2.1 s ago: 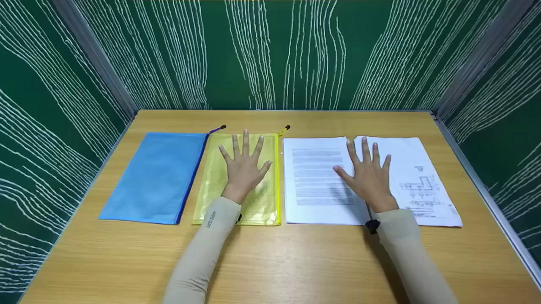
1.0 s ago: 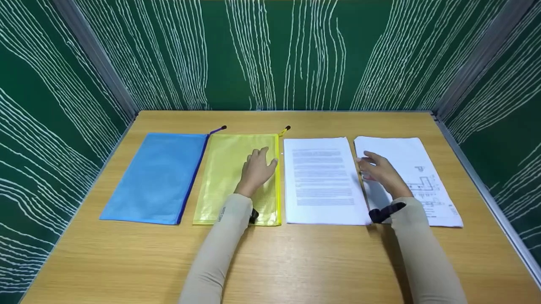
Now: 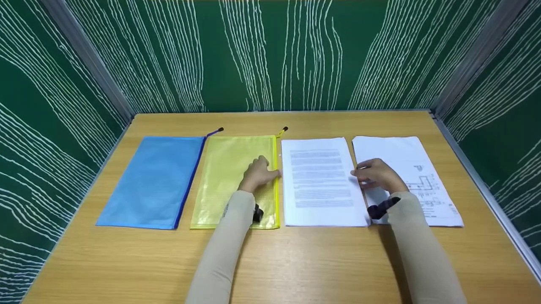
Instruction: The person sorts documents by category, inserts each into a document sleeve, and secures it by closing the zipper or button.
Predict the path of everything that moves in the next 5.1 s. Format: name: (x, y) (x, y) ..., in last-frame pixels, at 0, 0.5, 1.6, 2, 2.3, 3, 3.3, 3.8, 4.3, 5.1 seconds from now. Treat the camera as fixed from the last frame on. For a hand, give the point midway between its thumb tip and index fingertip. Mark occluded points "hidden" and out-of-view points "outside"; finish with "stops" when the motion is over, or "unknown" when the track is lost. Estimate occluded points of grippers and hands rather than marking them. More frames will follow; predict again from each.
white printed text document: (320, 180) (320, 180) (320, 181) (320, 179) (320, 178) (319, 175) (320, 175) (320, 173) (318, 170) (317, 167)

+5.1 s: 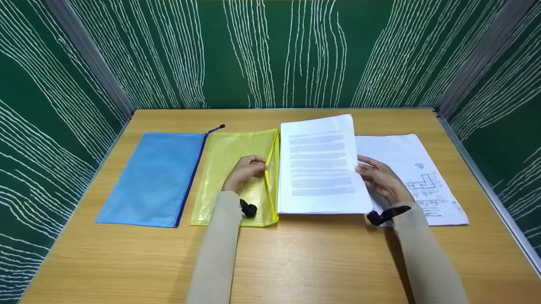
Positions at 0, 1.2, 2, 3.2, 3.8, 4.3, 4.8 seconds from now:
white printed text document: (320, 165) (317, 174) (313, 173) (311, 170) (306, 171) (300, 172) (292, 174)
right hand: (365, 162) (361, 169) (358, 164) (357, 159) (351, 161) (344, 165) (337, 167)

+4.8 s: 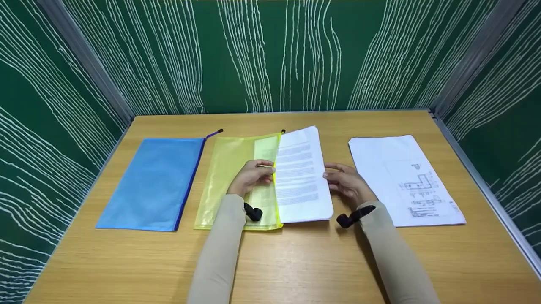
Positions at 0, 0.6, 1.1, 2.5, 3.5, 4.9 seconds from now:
white printed text document: (290, 177) (282, 178) (275, 179) (262, 180) (257, 181) (251, 183)
right hand: (334, 169) (327, 170) (320, 171) (307, 169) (301, 170) (296, 173)

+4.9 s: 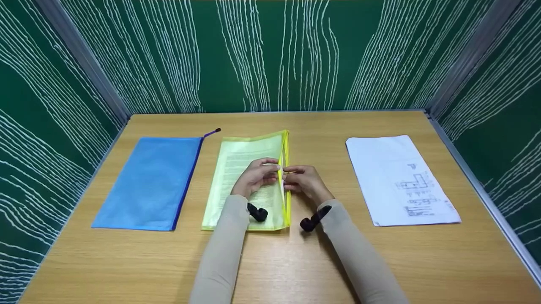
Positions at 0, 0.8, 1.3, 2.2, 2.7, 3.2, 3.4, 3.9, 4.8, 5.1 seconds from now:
left hand: (291, 163) (295, 168) (297, 170) (292, 159) (288, 150) unknown
right hand: (294, 173) (303, 169) (307, 169) (316, 158) (318, 151) (314, 146) (310, 144) (303, 138) (301, 137) (310, 136)

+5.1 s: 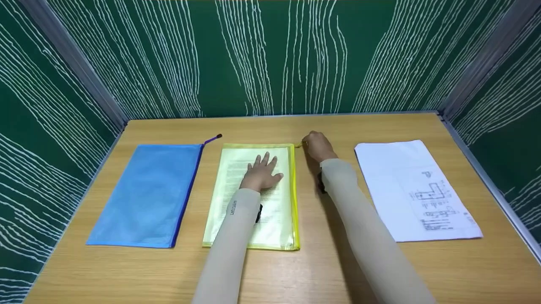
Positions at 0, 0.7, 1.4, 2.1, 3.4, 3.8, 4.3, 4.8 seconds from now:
right hand: (316, 142) (322, 144) (323, 151) (323, 155) (324, 164) (323, 166) (324, 170) (324, 171)

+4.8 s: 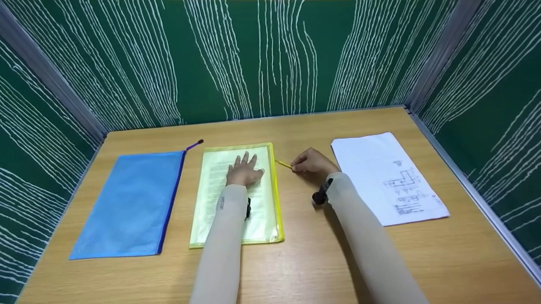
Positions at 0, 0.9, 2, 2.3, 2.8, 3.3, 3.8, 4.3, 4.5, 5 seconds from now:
right hand: (303, 167) (305, 173) (307, 180) (308, 182) (310, 185) (312, 189) (316, 192) (320, 198) (325, 202) (330, 207)

